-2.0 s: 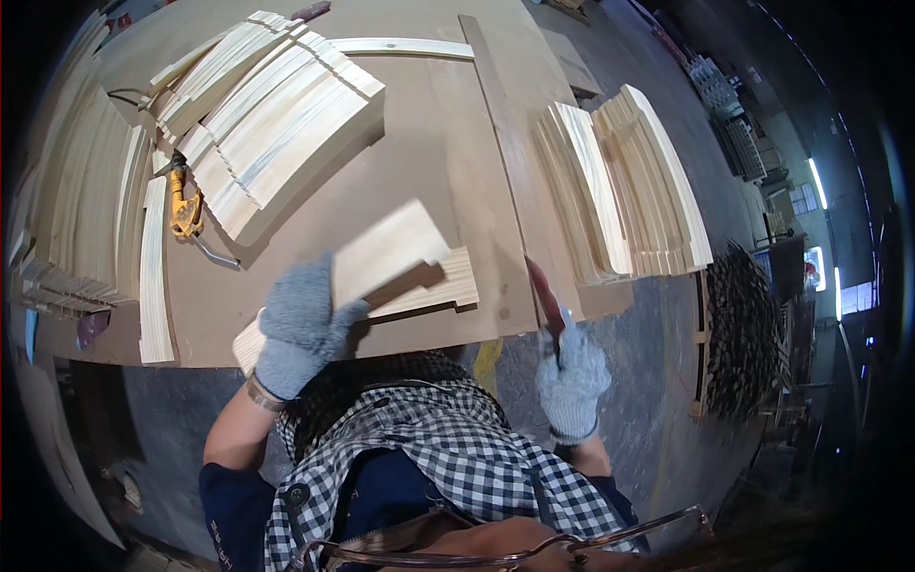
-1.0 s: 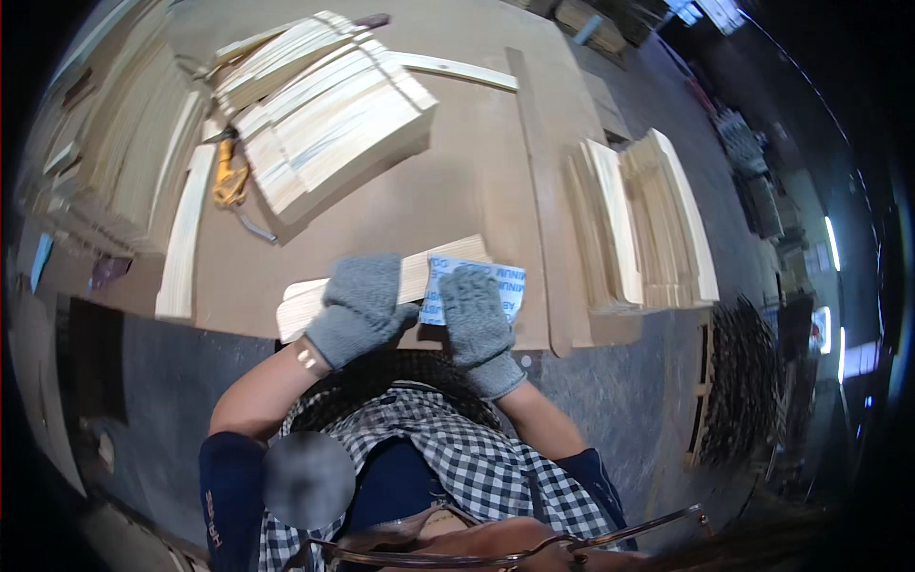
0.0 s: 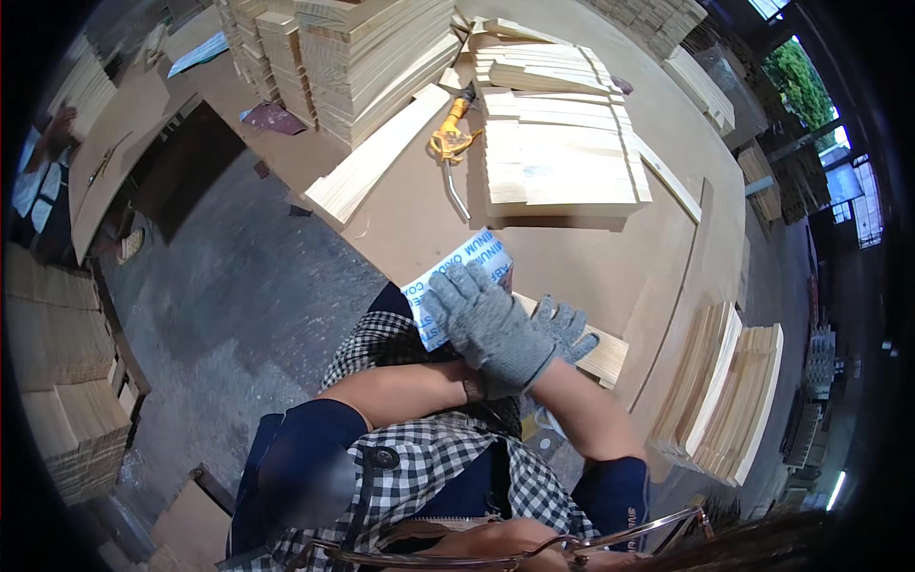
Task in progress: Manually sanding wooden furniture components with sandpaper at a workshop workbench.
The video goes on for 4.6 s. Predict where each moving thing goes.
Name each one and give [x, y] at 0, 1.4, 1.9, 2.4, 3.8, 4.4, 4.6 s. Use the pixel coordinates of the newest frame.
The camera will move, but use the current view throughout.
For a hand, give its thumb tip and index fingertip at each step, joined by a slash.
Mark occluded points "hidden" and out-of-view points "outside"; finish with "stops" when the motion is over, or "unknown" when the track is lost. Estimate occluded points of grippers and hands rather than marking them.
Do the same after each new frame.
sandpaper sheet, red with blue-printed back: [457, 283] [607, 425] [625, 382] [583, 406] hidden [698, 394] [667, 252]
small bundle of notched wooden boards: [543, 323] [630, 350] [681, 377] [711, 366] [716, 382] [725, 383] [725, 383]
left hand: [565, 369]/[584, 334] [593, 338]/[629, 290] [691, 337]/[668, 296] [714, 307]/[709, 301] [715, 363]/[704, 327] [550, 218]/[556, 156] [547, 225]/[556, 166]
right hand: [451, 330]/[429, 295] [582, 447]/[611, 421] [584, 398]/[606, 380] [564, 429]/[591, 404] [692, 455]/[695, 442] [662, 410]/[685, 382] [643, 262]/[656, 227]

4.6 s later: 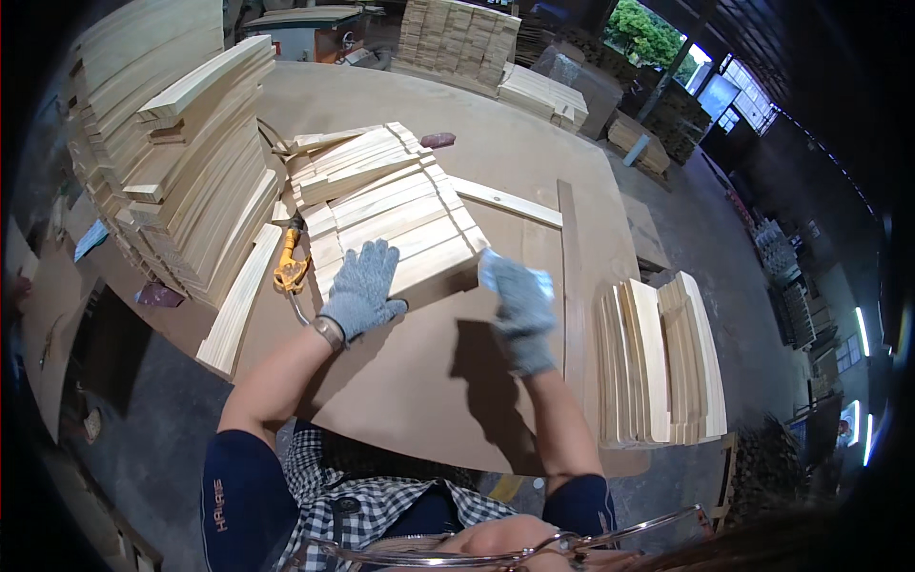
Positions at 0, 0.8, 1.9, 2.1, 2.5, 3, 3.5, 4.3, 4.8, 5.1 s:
sandpaper sheet, red with blue-printed back: [515, 279] [485, 218] [515, 268] [516, 281] [551, 352] [550, 352] [525, 292] [528, 354] [585, 337] [579, 296]
stack of notched wooden boards: [407, 275] [411, 283] [419, 286] [420, 307] [423, 332] [430, 334] [441, 334] [445, 336] [425, 344] [425, 344]
notched pale wooden board: hidden hidden hidden hidden [419, 311] [431, 324] [434, 333] [438, 335] [458, 329] [449, 375]
left hand: [402, 307]/[389, 252] [417, 324]/[398, 269] [408, 310]/[420, 262] [412, 331]/[426, 288] [457, 353]/[456, 297] [443, 351]/[443, 299] [453, 358]/[442, 303] [454, 359]/[444, 304] [450, 364]/[458, 331] [435, 375]/[455, 372]
right hand: [497, 299]/[492, 263] [487, 234]/[476, 206] [516, 296]/[515, 281] [518, 310]/[518, 299] [544, 369]/[536, 347] [548, 373]/[546, 343] [535, 320]/[532, 296] [535, 388]/[535, 349] [568, 369]/[580, 358] [559, 345]/[565, 311]

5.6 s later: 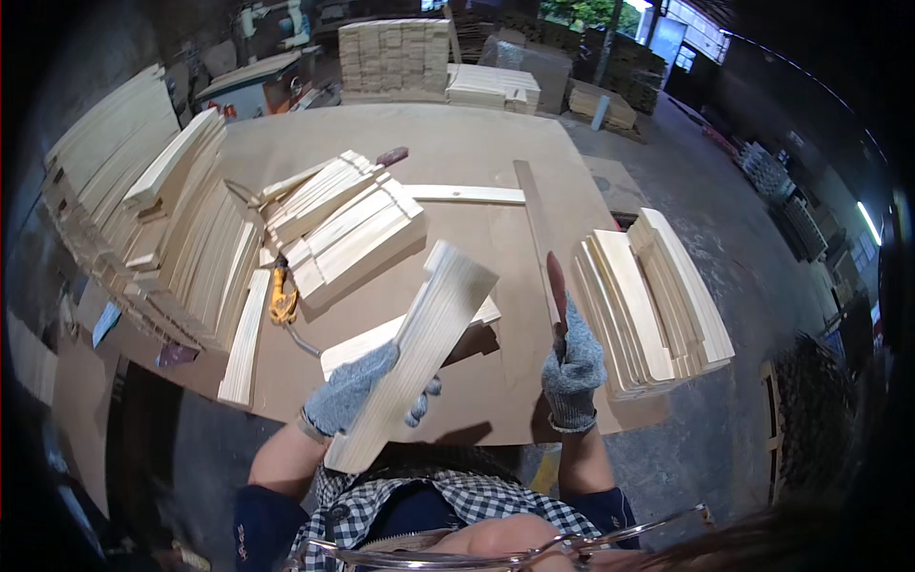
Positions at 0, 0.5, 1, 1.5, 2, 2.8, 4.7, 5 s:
sandpaper sheet, red with blue-printed back: [558, 293] [503, 290] [560, 317] [583, 352] [570, 359] [547, 319] [496, 393] [508, 375]
notched pale wooden board: [415, 355] [421, 376] [451, 374] [476, 373] [484, 397] [437, 408] [423, 393] [422, 395]
left hand: [388, 345]/[427, 352] [399, 364]/[433, 367] [461, 388]/[467, 352] [476, 411]/[478, 364] [467, 441]/[491, 380] [423, 451]/[434, 440] [441, 423]/[445, 381] [444, 421]/[448, 380]
right hand: [561, 332]/[557, 283] [529, 339]/[511, 296] [566, 363]/[561, 317] [567, 394]/[573, 372] [537, 406]/[544, 401] [528, 360]/[531, 322] [491, 415]/[485, 378] [496, 408]/[497, 368]

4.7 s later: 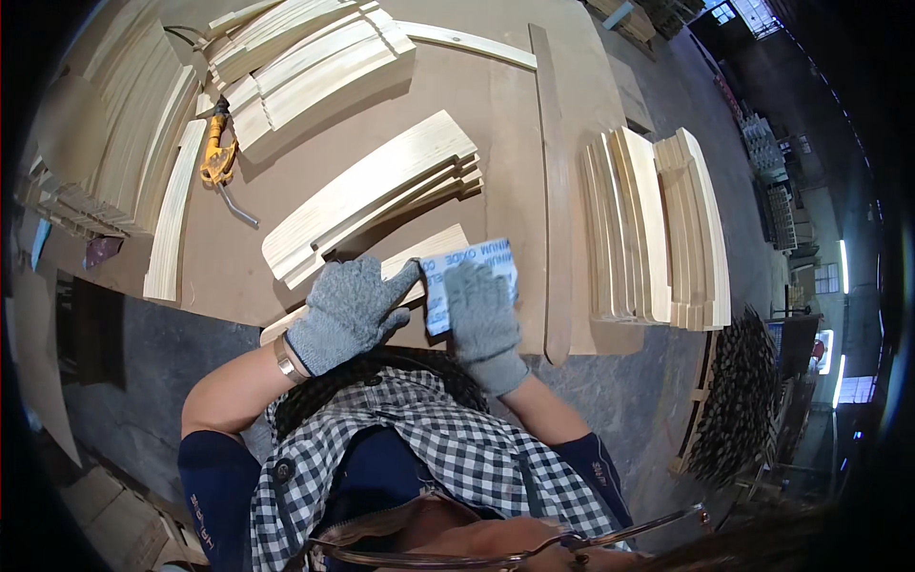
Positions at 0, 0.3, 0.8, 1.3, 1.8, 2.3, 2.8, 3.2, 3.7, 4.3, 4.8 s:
sandpaper sheet, red with blue-printed back: [469, 283] [487, 264] [475, 280] [556, 290] [568, 254] [516, 254] hidden hidden hidden [557, 280] [532, 222]
notched pale wooden board: [386, 279] [385, 282] [386, 278] [419, 281] stops
notched pale wooden board: [369, 189] [369, 189] [369, 189] [369, 189] [384, 190] [427, 278] [427, 255] [436, 259] [443, 258] [401, 269] [425, 244]
left hand: [405, 317]/[414, 264] [409, 315]/[418, 264] [412, 312]/[418, 262] [418, 223]/[411, 159] [409, 215]/[402, 150] [430, 289]/[432, 257] [460, 284]/[448, 227] [456, 284]/[447, 229] [454, 283]/[446, 228] [416, 284]/[423, 251] [432, 254]/[404, 233]
right hand: [459, 308]/[460, 263] [467, 300]/[474, 254] [457, 316]/[461, 268] [532, 314]/[551, 273] [564, 278]/[567, 239] [508, 271]/[501, 237] [386, 268]/[367, 236] [390, 267]/[370, 232] [403, 268]/[386, 228] [546, 293]/[559, 248] [500, 258]/[505, 240]

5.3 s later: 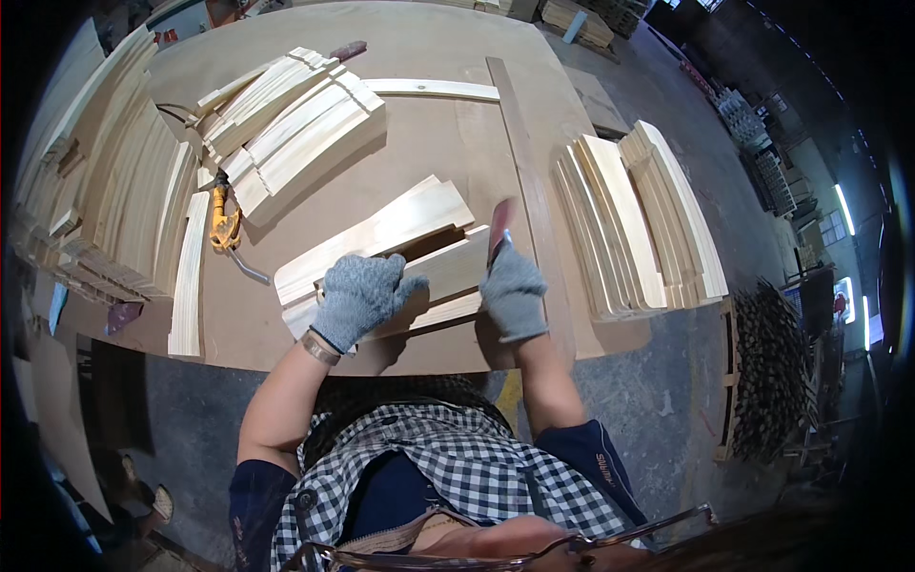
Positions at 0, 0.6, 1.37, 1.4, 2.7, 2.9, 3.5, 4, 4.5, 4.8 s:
sandpaper sheet, red with blue-printed back: [500, 232] [498, 230] [532, 281] [529, 282] [470, 198] [503, 182] [468, 187] [473, 176] [461, 182] [497, 198]
notched pale wooden board: [417, 279] [412, 283] [409, 313] stops
left hand: [419, 280]/[392, 279] [415, 276]/[393, 280] [456, 327]/[453, 301] [456, 328]/[452, 299] [390, 251]/[373, 204] [390, 251]/[373, 203] [394, 245]/[374, 205] [393, 247]/[375, 205] [394, 250]/[377, 206] [396, 242]/[384, 199]
right hand: [491, 267]/[500, 232] [489, 254]/[489, 229] [530, 313]/[537, 285] [528, 314]/[535, 284] [453, 214]/[456, 188] [482, 200]/[489, 182] [461, 193]/[470, 182] [461, 188]/[463, 174] [467, 203]/[464, 187] [510, 233]/[477, 188]

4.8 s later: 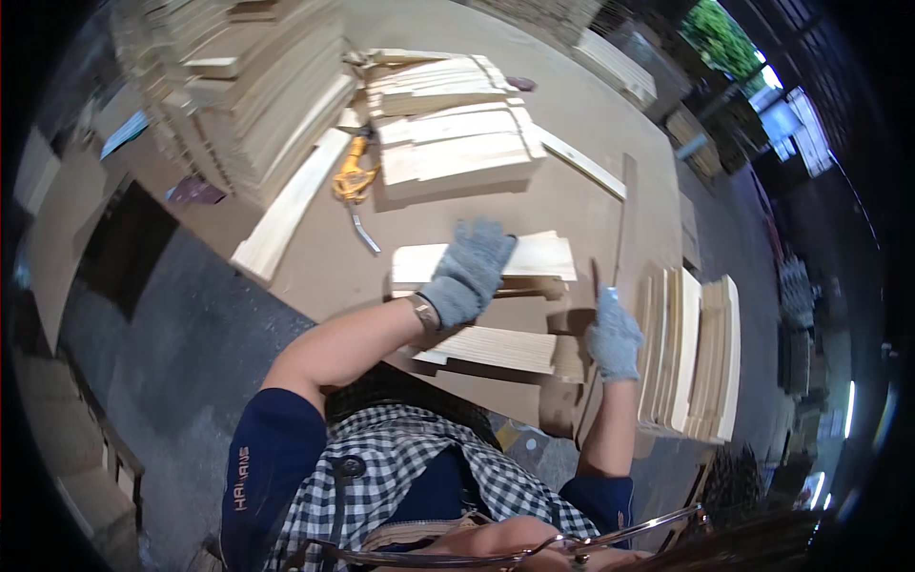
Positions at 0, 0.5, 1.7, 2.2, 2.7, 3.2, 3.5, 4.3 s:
sandpaper sheet, red with blue-printed back: [598, 286] [430, 240] [560, 302] [473, 274] [452, 283] [495, 343] [579, 351] [578, 385]
notched pale wooden board: [483, 260] [482, 262] [493, 252] [492, 252] [495, 249] [486, 253] [489, 253] [479, 327]
left hand: [500, 279]/[510, 238] [514, 275]/[520, 247] [499, 239]/[506, 237] [502, 241]/[509, 236] [508, 246]/[494, 235] [526, 256]/[507, 234] [515, 285]/[514, 237] [505, 367]/[514, 308]
right hand: [593, 319]/[588, 271] [434, 264]/[422, 233] [556, 330]/[559, 306] [467, 292]/[469, 262] [408, 299]/[411, 279] [477, 381]/[460, 338] [571, 379]/[576, 342] [562, 408]/[577, 372]

